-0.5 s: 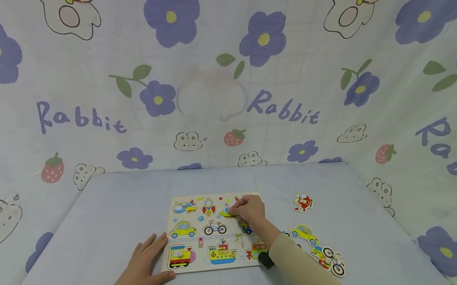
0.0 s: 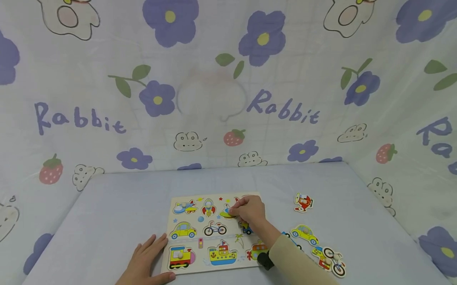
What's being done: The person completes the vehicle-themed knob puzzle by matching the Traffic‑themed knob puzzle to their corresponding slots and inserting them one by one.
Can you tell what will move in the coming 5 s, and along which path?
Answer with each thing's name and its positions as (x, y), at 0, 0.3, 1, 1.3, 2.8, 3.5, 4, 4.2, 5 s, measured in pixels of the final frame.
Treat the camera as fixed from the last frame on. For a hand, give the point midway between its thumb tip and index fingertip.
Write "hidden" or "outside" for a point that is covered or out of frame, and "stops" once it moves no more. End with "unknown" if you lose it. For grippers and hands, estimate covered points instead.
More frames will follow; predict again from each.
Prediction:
right hand: (236, 203) (236, 203) (236, 203) (236, 202) (289, 184) (301, 191) (300, 193) stops

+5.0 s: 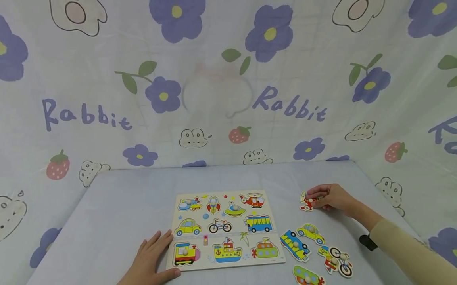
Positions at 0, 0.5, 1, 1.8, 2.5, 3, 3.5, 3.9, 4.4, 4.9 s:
red helicopter puzzle piece: (308, 201) (308, 201) (308, 202) (308, 201) (308, 192) (277, 190) (254, 199) stops
right hand: (305, 194) (306, 193) (306, 193) (306, 193) (307, 185) (280, 183) (262, 191) (255, 194) (256, 188) (256, 190)

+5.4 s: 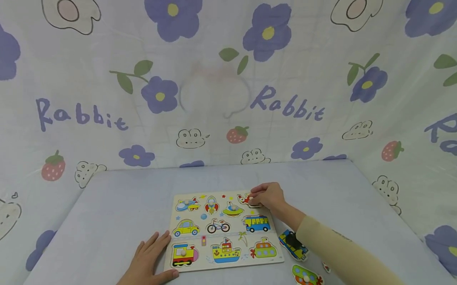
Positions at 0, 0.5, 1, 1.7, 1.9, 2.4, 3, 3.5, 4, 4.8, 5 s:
right hand: (252, 191) (253, 191) (253, 191) (254, 192) (253, 192) (253, 191) (253, 192) (253, 192) (253, 190) (258, 182) (270, 179)

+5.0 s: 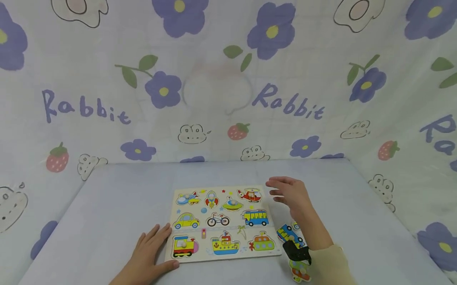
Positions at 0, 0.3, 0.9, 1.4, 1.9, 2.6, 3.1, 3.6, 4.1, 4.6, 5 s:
right hand: (269, 176) (285, 185) (295, 200) (306, 208) (306, 213) (303, 215) stops

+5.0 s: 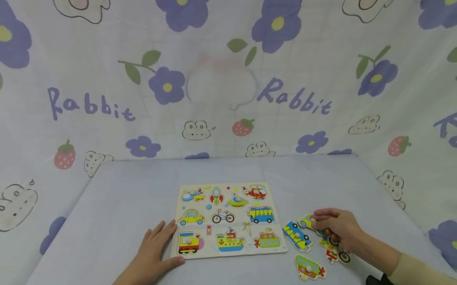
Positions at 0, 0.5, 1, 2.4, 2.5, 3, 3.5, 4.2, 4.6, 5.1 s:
yellow car puzzle piece: (311, 222) (310, 221) (309, 219) (274, 209) (267, 208) (239, 206) (220, 208) (194, 217) stops
right hand: (308, 211) (307, 211) (307, 209) (275, 198) (269, 199) (243, 200) (226, 200) (202, 207) stops

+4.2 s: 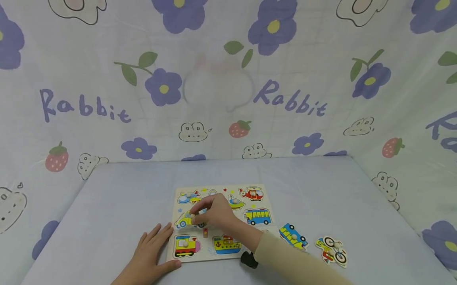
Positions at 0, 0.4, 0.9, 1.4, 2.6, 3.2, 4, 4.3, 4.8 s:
right hand: (198, 209) (196, 211) (197, 210) (197, 214) (196, 211) (197, 212) (220, 197) (253, 190) (288, 201)

